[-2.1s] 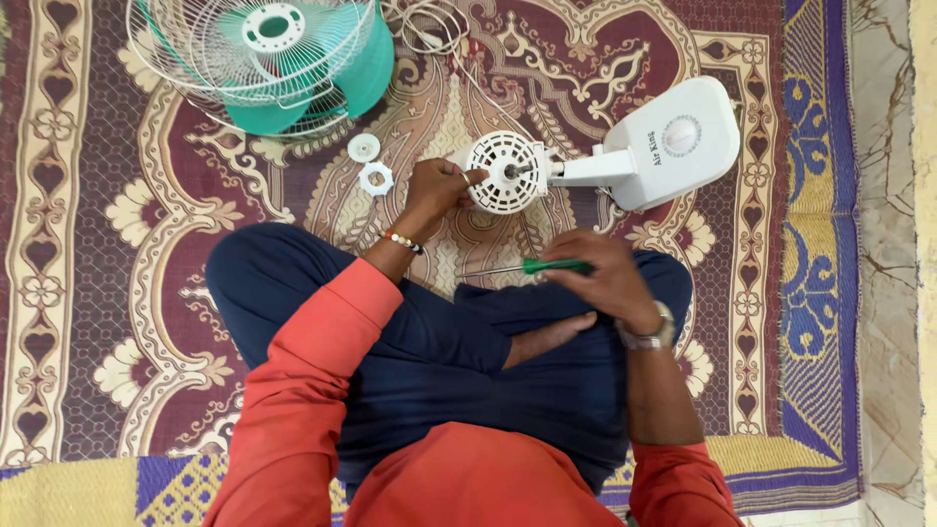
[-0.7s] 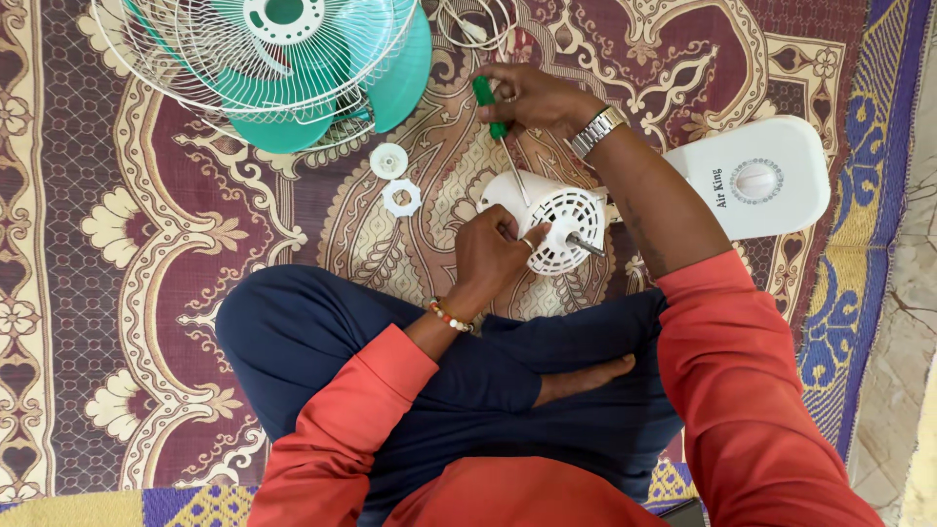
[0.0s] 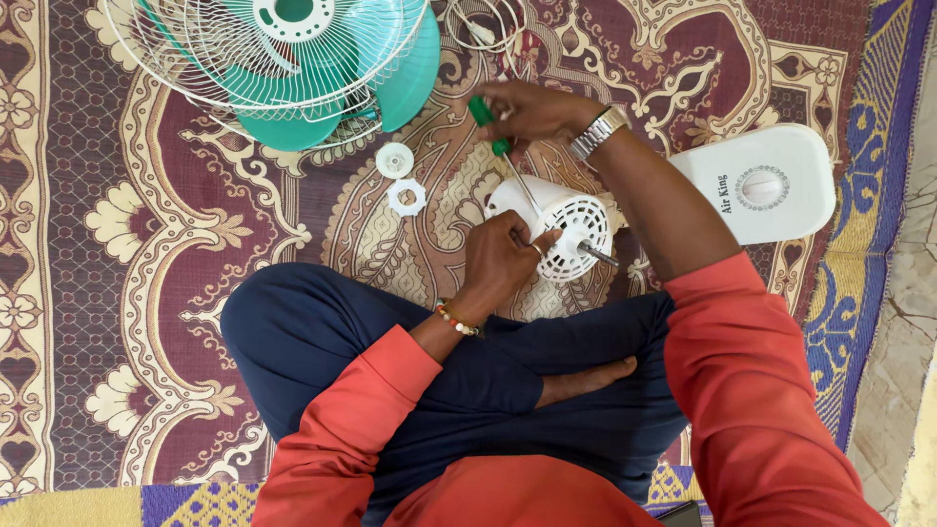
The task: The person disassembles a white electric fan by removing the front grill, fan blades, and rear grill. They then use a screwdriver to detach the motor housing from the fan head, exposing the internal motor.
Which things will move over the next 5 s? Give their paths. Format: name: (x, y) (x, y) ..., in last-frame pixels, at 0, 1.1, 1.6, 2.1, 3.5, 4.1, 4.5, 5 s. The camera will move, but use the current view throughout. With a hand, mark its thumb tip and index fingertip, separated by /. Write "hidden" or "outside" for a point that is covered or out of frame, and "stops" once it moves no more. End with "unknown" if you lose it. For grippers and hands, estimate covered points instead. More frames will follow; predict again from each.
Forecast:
green-handled screwdriver: (502, 149) (625, 123) (573, 152) (625, 109) (523, 302) (513, 271) (505, 299) (498, 326)
white fan body with motor and base: (659, 209) (674, 224) (668, 204) (681, 209) (677, 239) (675, 248) (678, 243) (672, 237)
white cylindrical motor housing: (521, 205) (539, 220) (549, 199) (546, 204) (542, 259) (543, 271) stops
left hand: (560, 237)/(527, 249) (553, 250)/(523, 255) (561, 237)/(532, 246) (559, 235)/(530, 244) (554, 212)/(529, 228) (556, 217)/(532, 236) (559, 213)/(535, 233) (550, 213)/(523, 229)
right hand: (478, 137)/(465, 102) (642, 101)/(652, 68) (575, 136)/(572, 125) (635, 83)/(657, 22) (524, 329)/(536, 316) (508, 292)/(522, 288) (498, 321)/(511, 315) (506, 358)/(501, 348)

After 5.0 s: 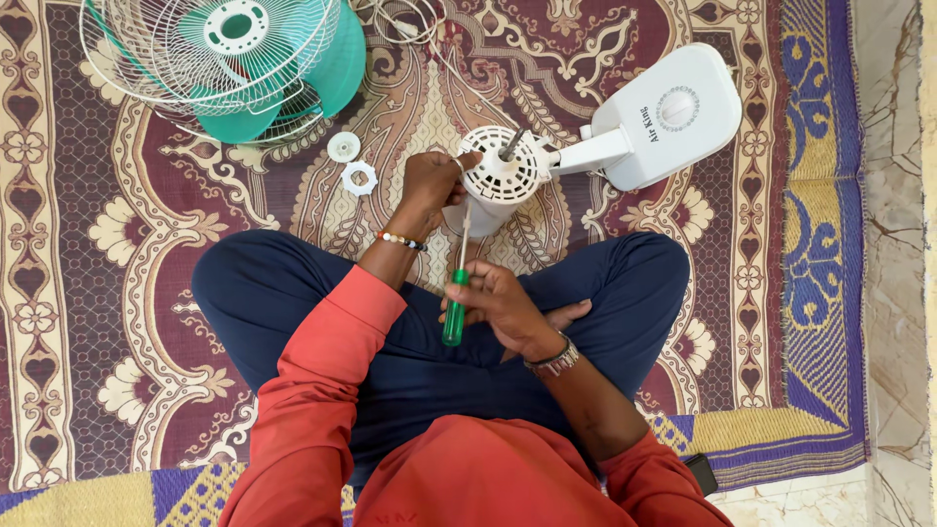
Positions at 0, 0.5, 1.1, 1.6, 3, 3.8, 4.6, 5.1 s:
green-handled screwdriver: (460, 278) (512, 240) (502, 248) (447, 246) stops
white cylindrical motor housing: (482, 209) (477, 205) (475, 207) (476, 200) (472, 159) (472, 162) (478, 188) (468, 170)
left hand: (477, 153)/(456, 173) (481, 156)/(454, 167) (477, 160)/(452, 170) (477, 145)/(456, 163) (450, 149)/(464, 169) (447, 145)/(461, 169) (472, 166)/(464, 169) (437, 156)/(454, 171)
right hand: (455, 289)/(454, 285) (500, 243)/(511, 232) (496, 254)/(490, 244) (472, 238)/(506, 225) (447, 203)/(469, 185) (444, 200)/(463, 188) (444, 195)/(479, 172) (445, 201)/(469, 179)

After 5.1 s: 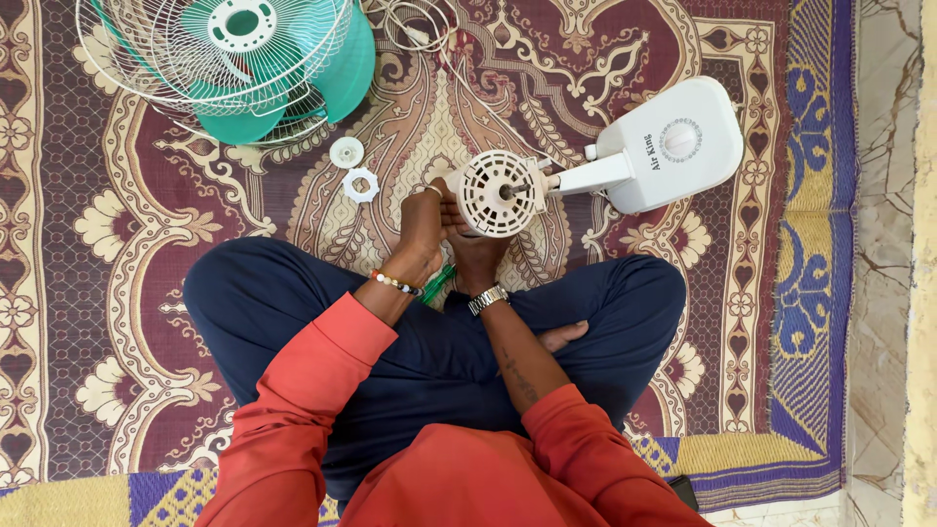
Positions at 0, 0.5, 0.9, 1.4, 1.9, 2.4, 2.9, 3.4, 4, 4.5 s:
white fan body with motor and base: (593, 176) (596, 168) (606, 166) (616, 174) (677, 172) (769, 125) (749, 120) (726, 118) (692, 110) (685, 117)
white cylindrical motor housing: (471, 199) (473, 191) (492, 212) (505, 223) (598, 220) (709, 192) (739, 166) (765, 136) (766, 123) (751, 142)
left hand: (442, 185)/(458, 200) (444, 178)/(458, 192) (447, 162)/(469, 175) (457, 170)/(480, 186) (567, 149)/(600, 173) (798, 156)/(803, 103) (842, 83)/(795, 89) (844, 38)/(819, 45) (815, 42)/(795, 12) (797, 56)/(749, 42)
right hand: (448, 227)/(472, 207) (447, 221)/(479, 198) (455, 217)/(521, 191) (466, 225)/(529, 198) (561, 239)/(597, 210) (720, 221)/(690, 194) (696, 203)/(814, 172) (734, 158)/(829, 141) (742, 167)/(837, 126) (690, 188)/(830, 171)

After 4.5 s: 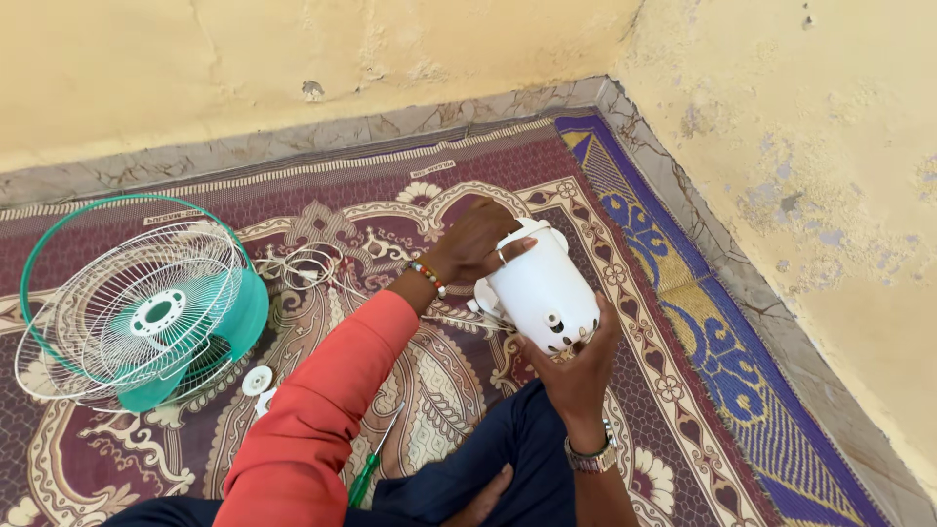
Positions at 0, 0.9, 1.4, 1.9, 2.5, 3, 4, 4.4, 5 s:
white fan body with motor and base: (492, 293) (523, 276) (506, 280) (508, 278) (506, 270) (502, 271) (499, 276) (494, 271) (530, 227)
white cylindrical motor housing: (545, 293) (565, 285) (558, 271) (559, 261) (558, 258) (553, 255) (550, 263) (542, 256) (527, 274)
left hand: (532, 238)/(516, 235) (553, 287)/(557, 252) (585, 346)/(575, 287) (581, 331)/(565, 280) (575, 325)/(564, 273) (569, 321)/(560, 275) (561, 328)/(549, 279) (560, 325)/(530, 266) (548, 329)/(488, 274)
right hand: (521, 339)/(603, 294) (536, 328)/(615, 293) (569, 324)/(623, 279) (579, 324)/(615, 278) (564, 313)/(612, 277) (564, 309)/(606, 272) (562, 319)/(601, 292) (550, 315)/(582, 293) (581, 258)/(595, 244)

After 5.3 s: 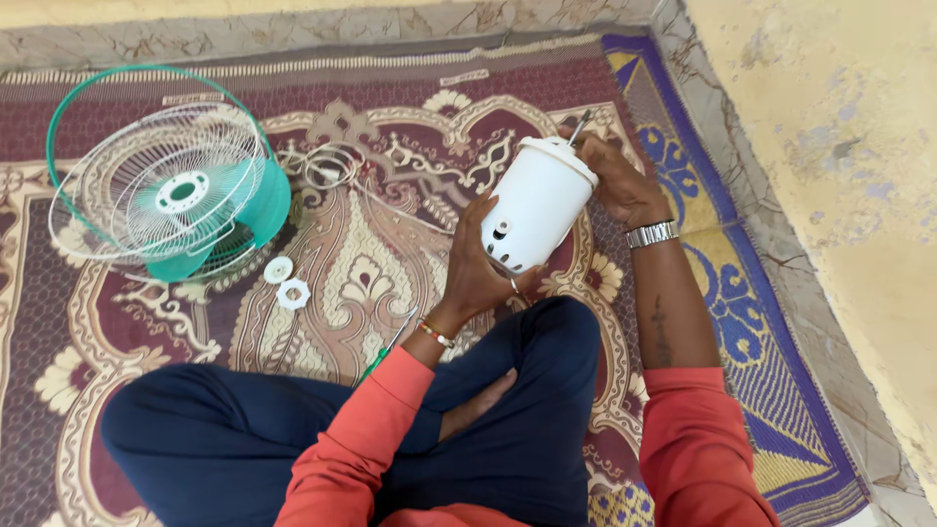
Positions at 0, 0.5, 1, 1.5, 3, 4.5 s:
white fan body with motor and base: (558, 157) (547, 175) (547, 176) (548, 184) (496, 209) (485, 200)
white cylindrical motor housing: (536, 208) (523, 224) (512, 224) (508, 233) (440, 264) (452, 259)
left hand: (538, 270)/(493, 198) (519, 286)/(482, 210) (517, 283)/(479, 222) (516, 287)/(468, 234) (402, 267)/(425, 258) (410, 269)/(423, 261)
right hand: (585, 147)/(561, 139) (564, 194)/(548, 157) (552, 193)/(554, 157) (542, 200)/(547, 171) (460, 251)/(489, 208) (514, 200)/(510, 212)

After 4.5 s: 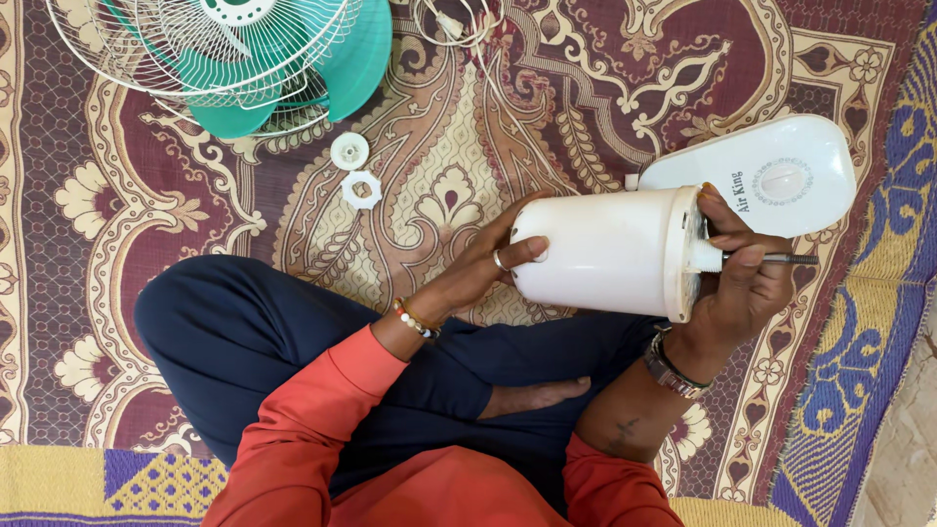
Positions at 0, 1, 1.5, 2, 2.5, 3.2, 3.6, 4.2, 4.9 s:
white fan body with motor and base: (700, 198) (701, 195) (715, 229) (724, 230) (714, 227) (706, 226) (705, 228) (713, 198) (733, 182)
white cylindrical motor housing: (597, 252) (602, 256) (558, 230) (470, 151) (494, 154) (448, 116) (447, 111) outside outside
left hand: (537, 243)/(543, 196) (540, 261)/(545, 193) (496, 230)/(508, 169) (395, 162)/(425, 138) (447, 175)/(450, 164) (455, 178)/(401, 115) (455, 174)/(396, 109) outside (489, 41)/outside
right hand: (756, 251)/(724, 239) (784, 252)/(750, 244) (829, 258)/(785, 246) (872, 269)/(819, 256) (864, 265)/(805, 253) (843, 263)/(795, 248) (842, 261)/(790, 241) (847, 231)/(801, 219) (874, 203)/(825, 183)

